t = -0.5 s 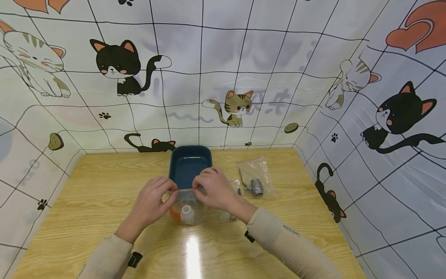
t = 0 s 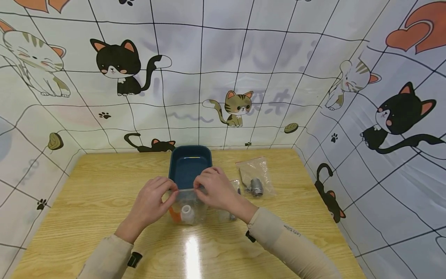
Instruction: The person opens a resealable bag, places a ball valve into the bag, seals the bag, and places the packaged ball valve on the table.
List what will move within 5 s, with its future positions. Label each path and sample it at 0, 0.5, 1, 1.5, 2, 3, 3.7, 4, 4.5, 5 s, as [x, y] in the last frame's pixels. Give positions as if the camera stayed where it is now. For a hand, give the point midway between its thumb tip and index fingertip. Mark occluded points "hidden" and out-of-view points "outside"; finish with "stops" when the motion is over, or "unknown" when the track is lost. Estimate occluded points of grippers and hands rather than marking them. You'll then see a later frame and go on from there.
left hand: [180, 193] [179, 192] [179, 192] [179, 192] [178, 192] [178, 192] [176, 192] [172, 193] stops
right hand: [198, 190] [200, 189] [202, 188] [204, 187] [206, 187] [210, 186] [212, 186] [204, 186] [173, 191] [174, 191]

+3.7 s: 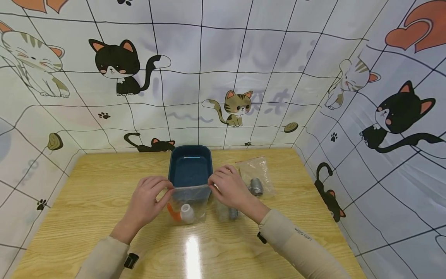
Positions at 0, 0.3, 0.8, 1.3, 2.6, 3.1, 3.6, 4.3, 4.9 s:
left hand: [176, 192] [172, 192] [170, 194] [172, 195] [171, 195] [171, 194] [171, 194] [169, 192] [174, 215]
right hand: [212, 186] [203, 186] [172, 190] [174, 191] [209, 188] [213, 188] [213, 187] [203, 202] [199, 208]

